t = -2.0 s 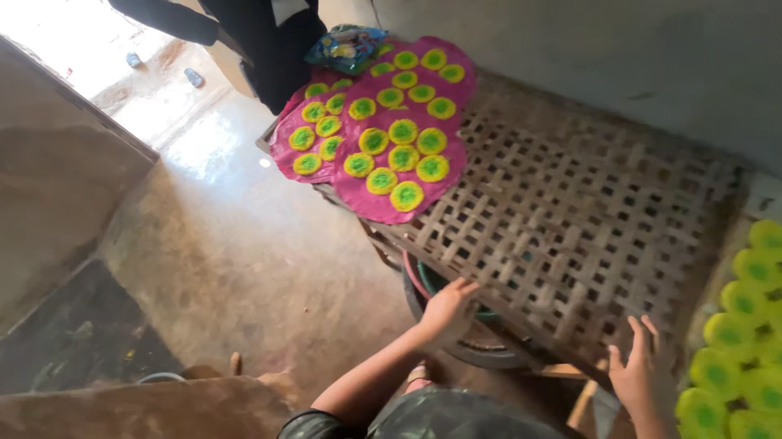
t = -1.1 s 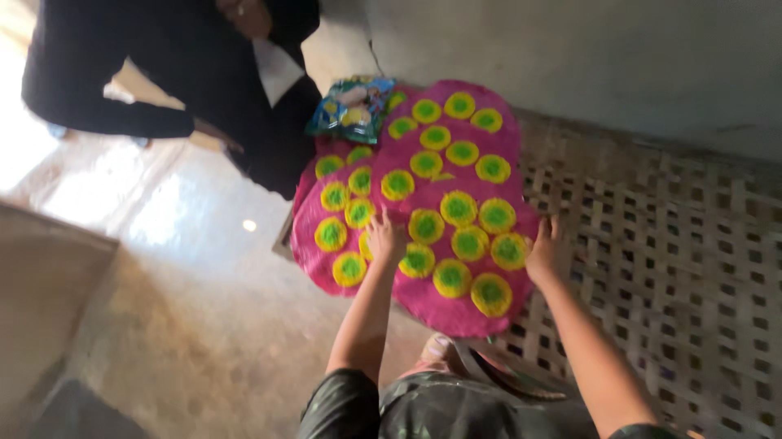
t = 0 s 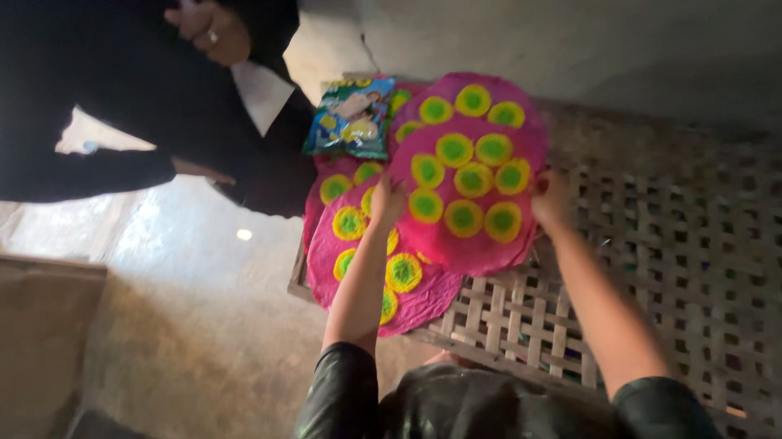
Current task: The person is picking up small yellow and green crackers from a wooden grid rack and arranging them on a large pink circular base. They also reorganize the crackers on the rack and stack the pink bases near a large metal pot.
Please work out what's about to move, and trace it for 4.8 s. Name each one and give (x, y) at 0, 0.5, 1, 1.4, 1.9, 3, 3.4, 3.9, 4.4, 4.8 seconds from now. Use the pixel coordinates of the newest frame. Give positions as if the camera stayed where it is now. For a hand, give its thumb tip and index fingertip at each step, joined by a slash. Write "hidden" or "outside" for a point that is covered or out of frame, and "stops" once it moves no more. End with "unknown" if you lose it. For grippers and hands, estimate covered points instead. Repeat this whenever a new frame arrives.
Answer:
pink round sheet: (467, 195) (371, 246) (356, 247) (433, 286) (732, 381) outside stops
pink round sheet: (373, 266) hidden hidden hidden (754, 402) hidden hidden hidden hidden hidden
yellow cracker with green center: (492, 150) (397, 201) (381, 200) (483, 224) outside outside outside outside outside outside
yellow cracker with green center: (455, 150) (359, 202) (343, 203) (444, 230) outside outside outside outside outside outside
yellow cracker with green center: (428, 171) (332, 227) (317, 232) (410, 242) (743, 307) outside stops
yellow cracker with green center: (473, 179) (377, 234) (361, 234) (450, 266) (776, 375) outside stops
yellow cracker with green center: (512, 177) (414, 233) (399, 229) (488, 256) outside outside stops
yellow cracker with green center: (502, 222) (405, 279) (391, 277) (475, 319) outside outside stops
yellow cracker with green center: (463, 218) (367, 273) (354, 275) (432, 312) (710, 401) outside stops
yellow cracker with green center: (425, 205) (329, 265) (315, 268) (395, 281) (685, 338) outside stops
left hand: (405, 180)/(393, 174) (304, 240)/(307, 237) (296, 250)/(290, 250) (377, 252)/(366, 235) (723, 304)/(711, 275) outside outside outside outside outside
right hand: (529, 184)/(536, 177) (430, 246)/(439, 225) (411, 243)/(419, 230) (518, 276)/(509, 254) outside outside outside outside outside outside

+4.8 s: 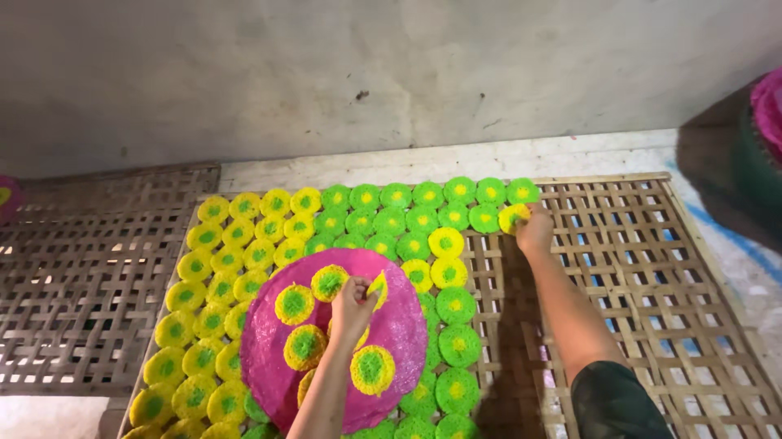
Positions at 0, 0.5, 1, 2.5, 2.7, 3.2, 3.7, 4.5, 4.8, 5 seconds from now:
yellow cracker with green center: (514, 219) (510, 216) (510, 216) (510, 216) (510, 216) (510, 216) (503, 198) (508, 215) stops
yellow cracker with green center: (376, 290) (471, 283) (464, 241) (470, 240) stops
yellow cracker with green center: (329, 283) (329, 283) (329, 283) (479, 246) (505, 240) stops
yellow cracker with green center: (348, 327) (348, 327) (348, 327) (348, 327) (348, 327) (348, 327) (348, 327) (348, 315) (397, 316) (447, 291)
left hand: (377, 292)/(369, 285) (430, 287)/(421, 268) (324, 285)/(311, 277) (274, 309)/(248, 307) (272, 309)/(259, 306) (246, 319)/(227, 320) (268, 332)/(258, 324) (342, 318)/(336, 303) (407, 328)/(387, 306) (398, 334)/(383, 316)
right hand: (519, 219)/(526, 204) (472, 270)/(466, 265) (466, 239)/(471, 225) (493, 242)/(494, 239) (516, 233)/(516, 225) (516, 225)/(528, 217) (510, 197)/(519, 187) (426, 299)/(422, 292) (400, 308)/(387, 313) (451, 291)/(452, 284)

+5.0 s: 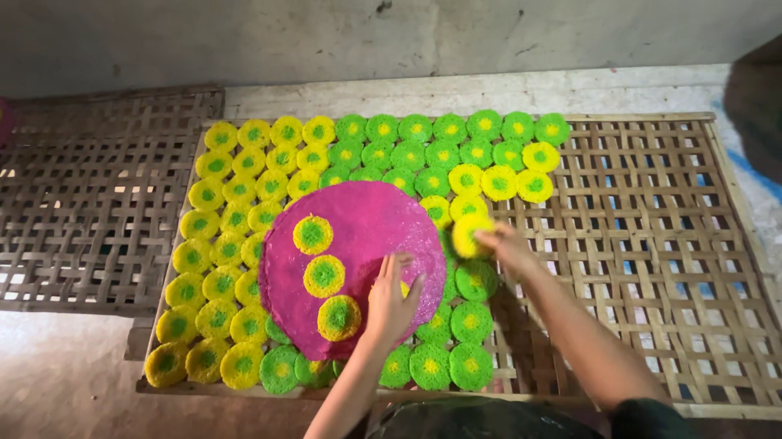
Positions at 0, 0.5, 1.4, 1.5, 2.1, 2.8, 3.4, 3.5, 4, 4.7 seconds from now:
pink round sheet: (352, 268) (352, 268) (352, 268) (352, 268) (352, 268) (352, 268) (352, 268) (352, 268) (378, 264) (432, 294)
yellow cracker with green center: (472, 235) (498, 215) (506, 217) stops
yellow cracker with green center: (402, 291) (392, 302) (538, 218) (537, 219) (545, 219) stops
yellow cracker with green center: (338, 317) (338, 317) (344, 315) (343, 316) (356, 309) (434, 292) (511, 248) stops
yellow cracker with green center: (324, 276) (324, 276) (324, 276) (324, 276) (324, 276) (324, 276) (356, 271) (352, 272) (376, 274) (483, 316)
yellow cracker with green center: (313, 234) (313, 234) (313, 234) (313, 234) (313, 234) (313, 234) (313, 234) (313, 234) (340, 253) (434, 296)
left hand: (424, 276)/(409, 257) (387, 298)/(377, 284) (349, 312)/(328, 290) (340, 313)/(319, 299) (363, 314)/(352, 306) (455, 306)/(439, 294) (355, 275)/(332, 255) (350, 273)/(329, 256) (384, 284)/(374, 277) (401, 296)/(389, 284)
right hand: (477, 236)/(477, 228) (501, 217)/(515, 193) (539, 217)/(546, 205) (534, 221)/(550, 202) (536, 182)/(550, 176) (474, 279)/(449, 291) (512, 254)/(523, 237) (509, 256)/(523, 232) (439, 292)/(432, 283) (482, 310)/(479, 298)

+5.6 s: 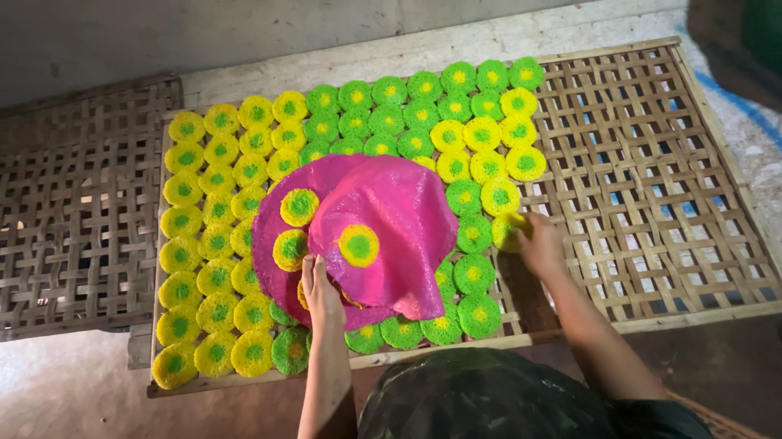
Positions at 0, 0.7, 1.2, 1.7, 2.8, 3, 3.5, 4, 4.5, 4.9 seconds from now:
pink round sheet: (382, 238) (398, 239) (415, 230) (397, 239) outside outside hidden hidden hidden hidden
yellow cracker with green center: (508, 232) (505, 229) (498, 229) stops
yellow cracker with green center: (358, 245) (383, 239) (510, 239) (507, 275) (492, 266) stops
yellow cracker with green center: hidden hidden hidden hidden (408, 219) (408, 219) (408, 219) (386, 215) (503, 300) (498, 318)
left hand: (317, 261)/(311, 253) (349, 253)/(342, 244) (352, 254)/(341, 247) (309, 258)/(299, 244) (474, 281)/(448, 271) (462, 290)/(434, 281) (430, 252)/(412, 234) (386, 219)/(373, 209) (409, 257)/(390, 230) (384, 261)/(372, 246)
right hand: (516, 230)/(522, 214) (497, 230)/(513, 203) (531, 246)/(528, 233) (519, 272)/(525, 262) unknown

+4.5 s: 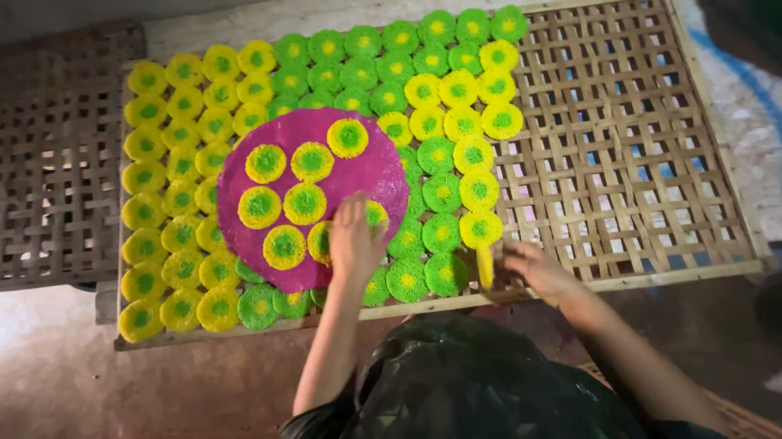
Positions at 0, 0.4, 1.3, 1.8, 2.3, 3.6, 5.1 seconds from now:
yellow cracker with green center: (485, 265) (477, 283) (478, 281) (476, 272) stops
yellow cracker with green center: (373, 218) (373, 218) (372, 224) (443, 238) (491, 153) (502, 155) (502, 155)
yellow cracker with green center: (347, 138) (347, 138) (347, 138) (347, 138) (340, 133) (501, 187) (510, 191)
yellow cracker with green center: (321, 241) (321, 241) (321, 241) (321, 241) hidden (325, 238) (515, 229)
yellow cracker with green center: (304, 204) (304, 204) (304, 204) (304, 204) (304, 204) (304, 204) (333, 203)
left hand: (389, 221)/(370, 193) (366, 224)/(354, 209) (367, 224)/(359, 218) (449, 245)/(439, 228) (340, 129)/(323, 107) (317, 235)/(306, 223) (341, 219)/(331, 205)
right hand: (500, 255)/(491, 248) (470, 299)/(479, 273) (487, 276)/(489, 260) (490, 237)/(472, 237) (500, 150)/(504, 134) (492, 195)/(497, 181) (472, 241)/(467, 231)

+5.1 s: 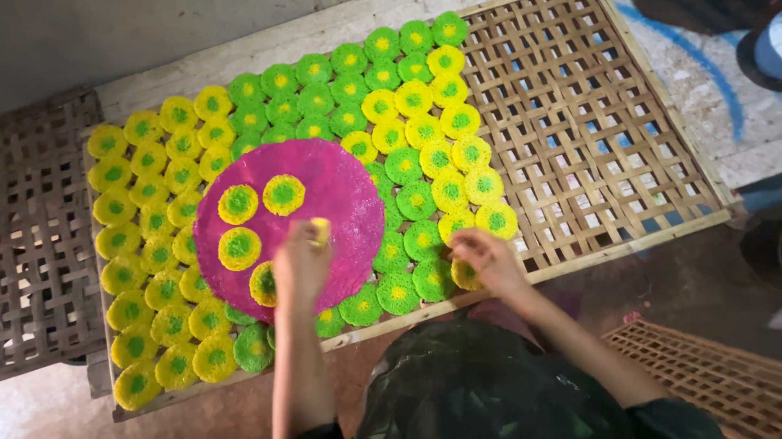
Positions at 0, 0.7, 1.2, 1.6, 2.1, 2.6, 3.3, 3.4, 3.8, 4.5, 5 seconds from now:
pink round sheet: (288, 229) (288, 229) (281, 196) (514, 181) (521, 183) (507, 191) (494, 155) (494, 161) (491, 153) (499, 131) (506, 132)
yellow cracker with green center: (319, 232) (515, 257) (517, 262) hidden hidden hidden hidden hidden hidden hidden hidden
yellow cracker with green center: (283, 194) (283, 194) (258, 165) (536, 169) (526, 155) (540, 91) outside stops
yellow cracker with green center: (238, 204) (238, 204) (379, 172) (496, 145) (491, 133) (475, 136) (459, 94) (469, 79) (533, 17) outside outside
yellow cracker with green center: (240, 248) (240, 248) (365, 209) (467, 178) (463, 165) (454, 175) (448, 134) (459, 128) (433, 142) (457, 107) (486, 99)
left hand: (329, 245)/(317, 234) (356, 223)/(331, 201) (283, 187)/(275, 175) (555, 227)/(550, 206) (459, 165)/(443, 147) (439, 148)/(426, 143) (424, 114)/(418, 106) (434, 111)/(426, 104) (406, 137)/(395, 139) (453, 130)/(437, 105) (465, 121)/(453, 97)
right hand: (462, 242)/(455, 233) (518, 263)/(526, 238) (590, 227)/(598, 206) (667, 135)/(672, 121) (525, 178)/(521, 164) (548, 74)/(541, 72) (473, 55)/(474, 55) (464, 84)/(462, 86) (539, 11)/(536, 13) (474, 90)/(471, 93) (494, 90)/(486, 89)

